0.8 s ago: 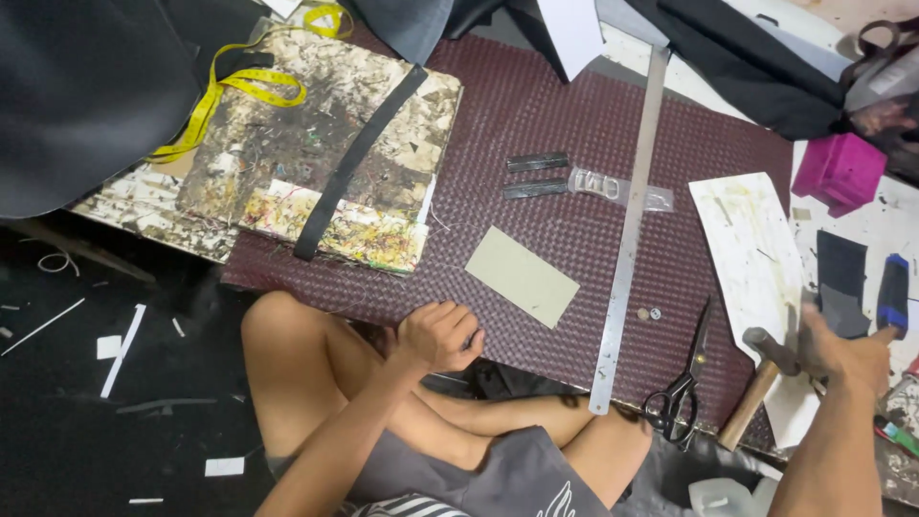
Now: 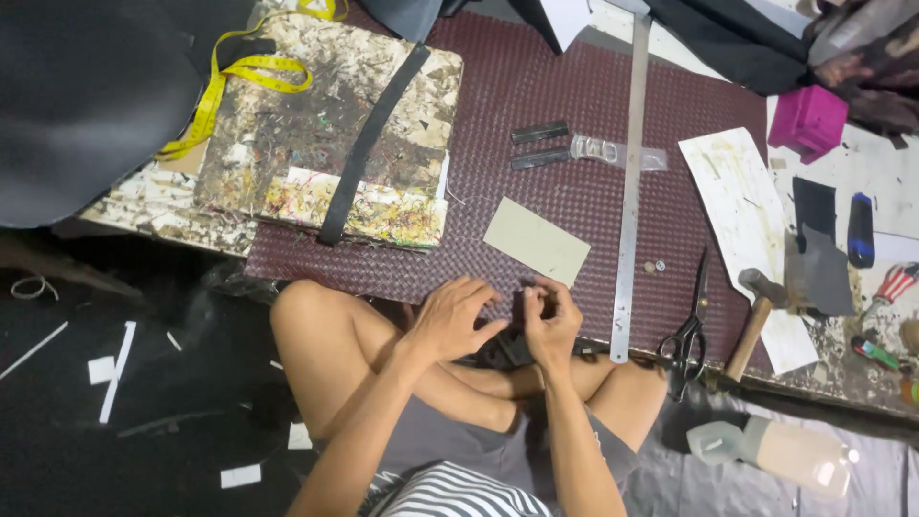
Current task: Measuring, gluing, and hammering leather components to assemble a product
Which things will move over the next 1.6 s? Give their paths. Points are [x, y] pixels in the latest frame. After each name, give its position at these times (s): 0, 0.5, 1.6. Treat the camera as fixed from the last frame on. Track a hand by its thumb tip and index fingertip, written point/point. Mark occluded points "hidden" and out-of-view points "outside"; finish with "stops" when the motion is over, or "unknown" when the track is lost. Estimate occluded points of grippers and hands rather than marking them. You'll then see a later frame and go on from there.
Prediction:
left hand: [500, 323]/[493, 305] [487, 286]/[471, 282] [487, 279]/[473, 276]
right hand: [532, 292]/[537, 282] [574, 179]/[581, 135] [565, 189]/[577, 138]

